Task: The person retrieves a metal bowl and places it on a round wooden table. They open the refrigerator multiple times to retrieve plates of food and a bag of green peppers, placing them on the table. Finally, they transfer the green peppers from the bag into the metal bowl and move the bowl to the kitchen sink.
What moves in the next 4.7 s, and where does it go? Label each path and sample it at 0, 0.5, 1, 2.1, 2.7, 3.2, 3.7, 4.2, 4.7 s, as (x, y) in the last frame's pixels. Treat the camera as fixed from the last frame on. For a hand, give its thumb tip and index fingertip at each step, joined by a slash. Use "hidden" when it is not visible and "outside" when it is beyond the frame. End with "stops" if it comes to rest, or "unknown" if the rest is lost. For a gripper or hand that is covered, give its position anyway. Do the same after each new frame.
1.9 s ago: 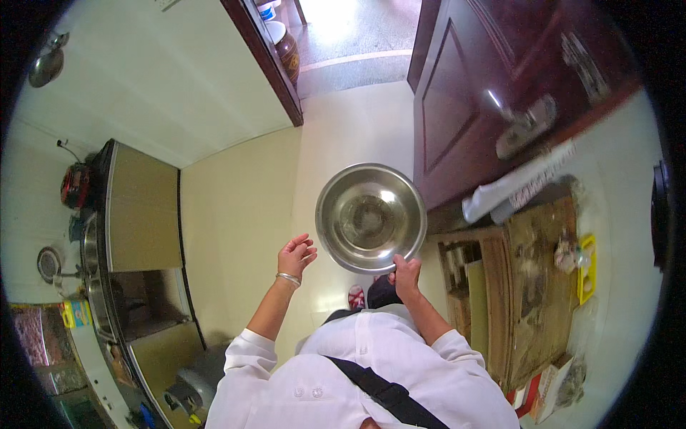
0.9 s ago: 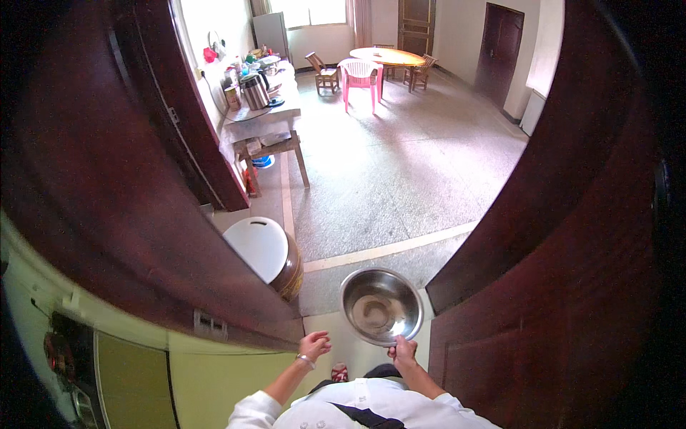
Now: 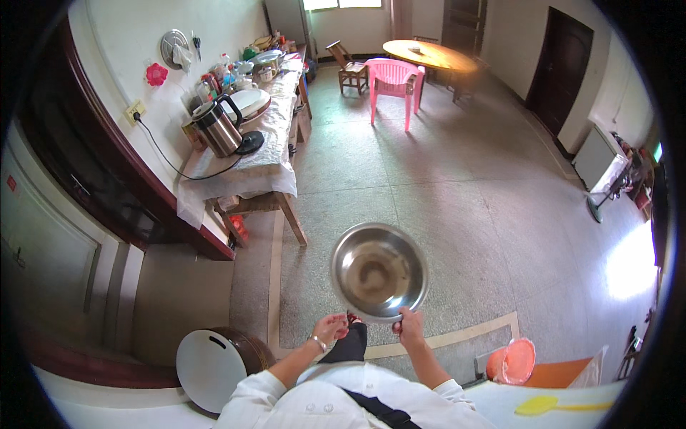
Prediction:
large stainless steel bowl: (378, 271) (431, 171) (362, 85) (343, 36) (358, 35) (383, 40) stops
wooden slat-back chair: (349, 68) (349, 68) (349, 68) (349, 68) (349, 68) (349, 68) (349, 68) (343, 58) (347, 46)
left hand: (343, 323)/(345, 317) (380, 195)/(384, 192) (353, 125)/(354, 125) (326, 60)/(326, 60) (325, 53)/(326, 54) (328, 50)/(328, 52) (324, 58)/(320, 59) (325, 54)/(326, 54) (332, 42)/(333, 44)
right hand: (401, 311)/(402, 315) (442, 215)/(443, 220) (382, 111)/(385, 111) (353, 50)/(353, 51) (364, 47)/(364, 47) (387, 50)/(386, 51) (391, 50)/(390, 52) (333, 49)/(337, 52) (333, 44)/(338, 46)

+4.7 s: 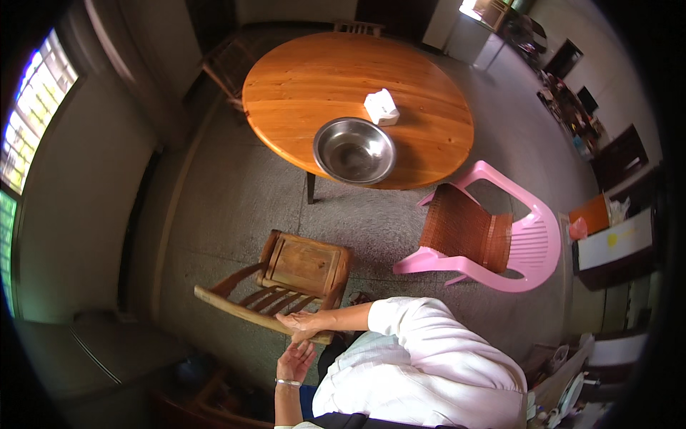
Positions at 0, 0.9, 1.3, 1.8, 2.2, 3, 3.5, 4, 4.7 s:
wooden slat-back chair: (284, 284) (349, 259) (335, 250) (320, 247) (316, 245) (311, 256) (308, 263) stops
grey upper refrigerator door: (59, 359) (59, 359) (59, 359) (59, 359) (59, 359) (59, 359) hidden hidden (19, 279)
left hand: (294, 349)/(299, 342) (311, 320)/(316, 324) (278, 299)/(280, 302) (221, 302)/(224, 297) (172, 315)/(176, 310) (95, 329)/(95, 333) (64, 385)/(74, 402) (59, 380)/(72, 397) (57, 268)/(54, 275)
right hand: (297, 342)/(281, 316) (401, 284)/(378, 284) (373, 291)/(355, 280) (295, 291)/(300, 270) (289, 284)/(292, 283) (120, 263)/(118, 262) (114, 323)/(117, 325) (102, 309)/(107, 314) (85, 277)/(92, 285)

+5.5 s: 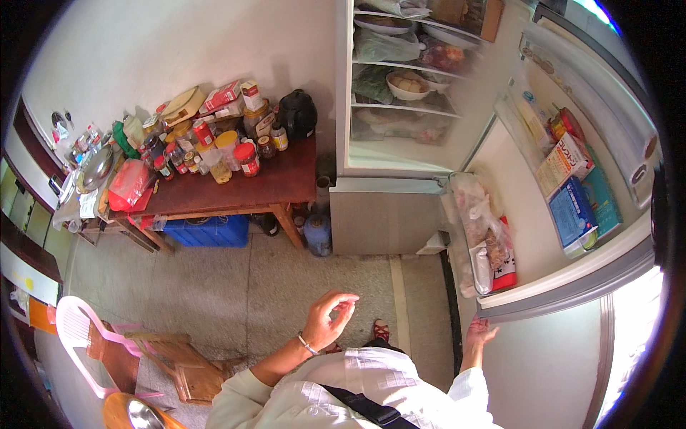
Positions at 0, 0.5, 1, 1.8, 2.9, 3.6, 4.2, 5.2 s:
white bowl of pale food cubes: (408, 85) (408, 85) (408, 85) (411, 89) (337, 219) (254, 350) outside outside
left hand: (353, 306)/(356, 299) (324, 291)/(325, 284) (316, 239)/(315, 231) (320, 223)/(317, 214) (312, 283)/(297, 257) (272, 370)/(262, 347) outside outside
right hand: (498, 321)/(491, 312) (402, 244)/(395, 244) (408, 100)/(413, 103) (415, 95)/(414, 89) (361, 247)/(350, 231) (295, 335)/(282, 326) (275, 337)/(270, 336) (232, 385)/(232, 382)

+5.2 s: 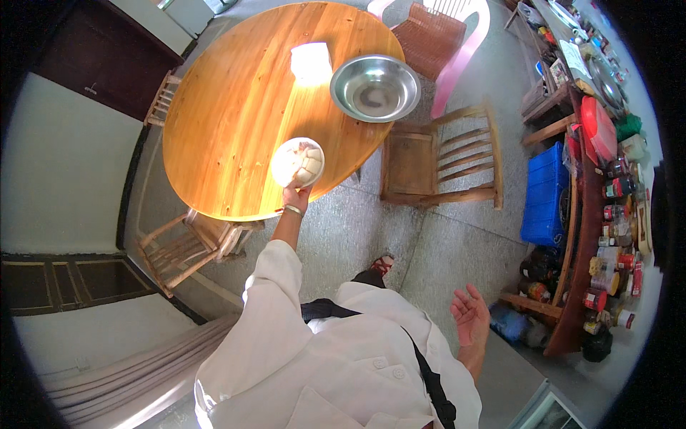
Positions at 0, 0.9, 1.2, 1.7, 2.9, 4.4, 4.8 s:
white bowl of pale food cubes: (297, 163) (405, 251) stops
left hand: (300, 180)/(299, 169) (437, 221)/(441, 222) (501, 311)/(505, 309) (525, 357)/(527, 356) (551, 373)/(552, 372) (549, 358)/(552, 356) (550, 369)/(551, 371)
right hand: (474, 299)/(470, 286) (476, 344)/(476, 332) (484, 396)/(487, 386) (541, 424)/(547, 416) unknown

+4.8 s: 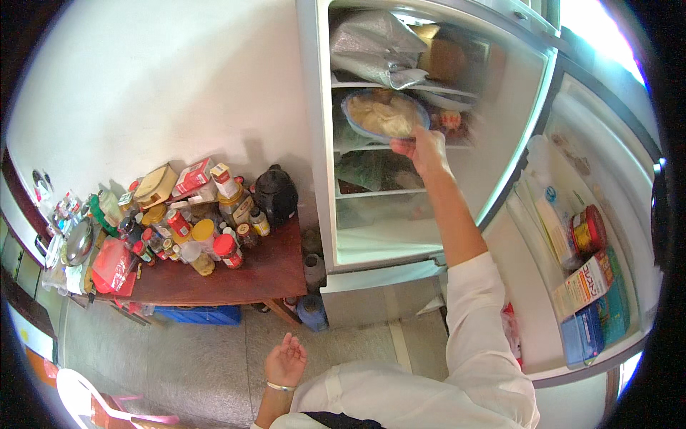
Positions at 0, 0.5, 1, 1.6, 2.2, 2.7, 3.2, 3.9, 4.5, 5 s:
blue-rimmed plate of golden fried pieces: (385, 115) (385, 242) (302, 369) outside outside hidden outside outside outside hidden
left hand: (285, 345)/(288, 337) (309, 339)/(323, 323) (289, 395)/(296, 370) outside outside outside outside outside outside outside
right hand: (412, 126)/(404, 128) (426, 274)/(414, 266) (364, 376)/(352, 364) outside outside outside outside outside outside outside/(329, 424)

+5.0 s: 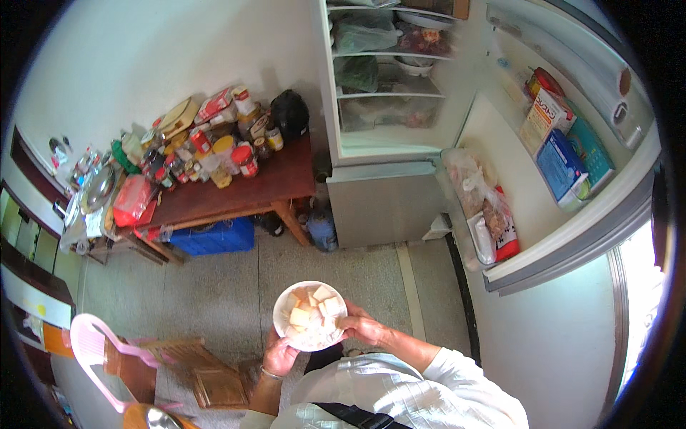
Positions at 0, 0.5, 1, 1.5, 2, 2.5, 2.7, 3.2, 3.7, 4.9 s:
white bowl of pale food cubes: (310, 315) (343, 197) (384, 122) (399, 74) (395, 76) stops
blue-rimmed plate of stir-fry: (424, 20) (424, 20) (424, 20) (424, 20) (424, 20) (424, 20) (424, 20) (432, 25) (426, 23) (324, 177)
left hand: (286, 340)/(285, 316) (314, 213)/(320, 203) (324, 187)/(332, 182) (326, 165)/(331, 161) (324, 164)/(328, 161) (328, 167)/(332, 162) (332, 168)/(337, 165) (337, 174)/(344, 171) (329, 179)/(336, 175) (290, 205)/(301, 193)
right hand: (338, 324)/(327, 305) (367, 218)/(362, 206) (401, 148)/(399, 139) (409, 89)/(408, 88) (406, 85)/(405, 85) (416, 76)/(425, 80) (426, 44)/(431, 44) (433, 20)/(430, 23) (429, 21)/(429, 24) (361, 210)/(356, 218)

